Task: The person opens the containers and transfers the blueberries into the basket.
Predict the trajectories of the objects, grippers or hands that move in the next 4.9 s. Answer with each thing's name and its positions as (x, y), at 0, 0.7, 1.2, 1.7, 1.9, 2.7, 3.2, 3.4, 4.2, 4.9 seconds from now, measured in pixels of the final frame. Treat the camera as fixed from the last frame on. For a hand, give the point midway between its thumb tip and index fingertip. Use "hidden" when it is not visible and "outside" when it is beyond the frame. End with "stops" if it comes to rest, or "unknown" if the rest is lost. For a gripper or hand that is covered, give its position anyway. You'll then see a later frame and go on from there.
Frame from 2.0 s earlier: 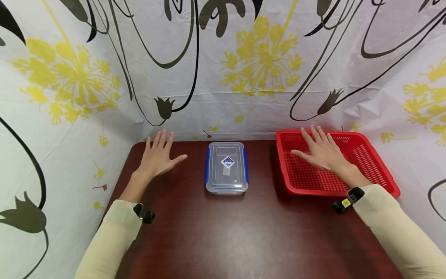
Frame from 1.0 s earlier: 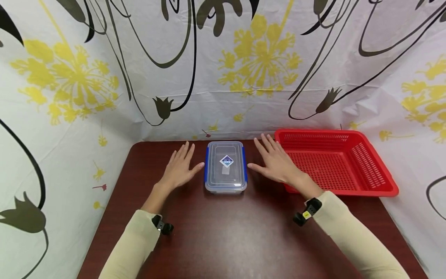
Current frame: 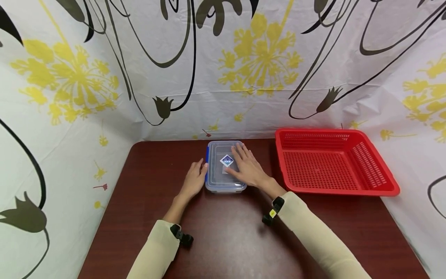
left hand: (208, 161) (210, 161) (211, 160) (208, 164) (207, 164) (210, 159) (223, 158) (227, 159) (233, 163) (233, 163)

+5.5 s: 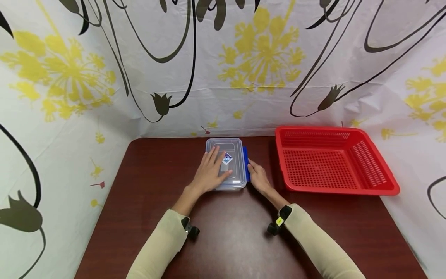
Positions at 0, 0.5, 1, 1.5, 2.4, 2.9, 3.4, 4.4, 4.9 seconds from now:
clear plastic lid with blue diamond label: (225, 163) (225, 163) (225, 163) (225, 162) (225, 161) (222, 157) (202, 153) (169, 162) (169, 170)
left hand: (232, 161) (227, 160) (220, 162) (218, 170) (219, 170) (215, 167) (194, 163) (161, 173) (162, 180)
right hand: (252, 161) (251, 157) (244, 161) (242, 170) (243, 170) (240, 167) (221, 164) (184, 172) (184, 180)

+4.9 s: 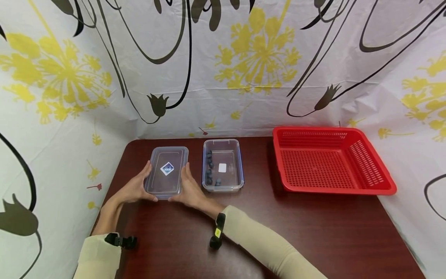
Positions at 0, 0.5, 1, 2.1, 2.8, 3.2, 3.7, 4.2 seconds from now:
left hand: (159, 181) (162, 185) (163, 186) (180, 172) (202, 169) (211, 171) stops
right hand: (181, 181) (183, 186) (181, 188) (214, 179) (224, 176) (224, 180) stops

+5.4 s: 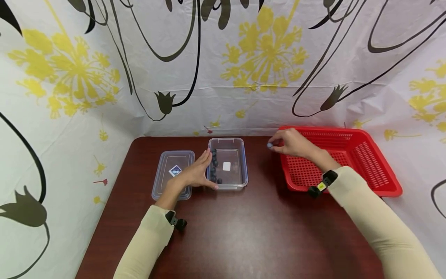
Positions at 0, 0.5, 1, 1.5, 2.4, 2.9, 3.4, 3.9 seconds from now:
pale blueberry: (270, 145) (302, 145) (307, 155) stops
right hand: (274, 147) (305, 147) (313, 157) (311, 158) (271, 141) (240, 158) (228, 173) (225, 180)

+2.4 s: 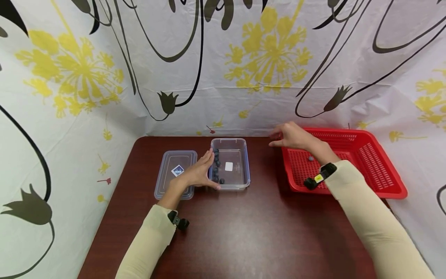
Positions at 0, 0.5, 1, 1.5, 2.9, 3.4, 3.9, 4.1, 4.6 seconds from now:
dark blueberry: (222, 181) (222, 181) (222, 181) (221, 180) (247, 158) (284, 145) (312, 149) (317, 154) (318, 160)
right hand: (273, 142) (243, 158) (230, 173) (227, 180) (252, 159) (288, 148) (317, 151) (322, 155) (324, 161)

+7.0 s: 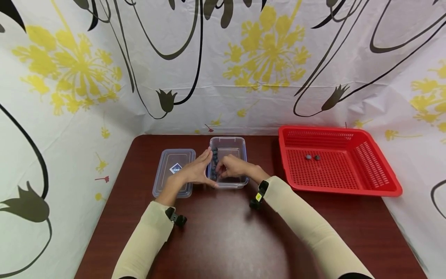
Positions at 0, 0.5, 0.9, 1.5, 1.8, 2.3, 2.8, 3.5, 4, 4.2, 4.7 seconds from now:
dark blueberry: (214, 177) (216, 176) (217, 174) (230, 163) (248, 157) (286, 147) (311, 155) (317, 165) (317, 166) (317, 166) hidden
right hand: (222, 176) (220, 178) (221, 175) (235, 164) (253, 157) (291, 149) (317, 157) (322, 166) (318, 153) (307, 149) (269, 151)

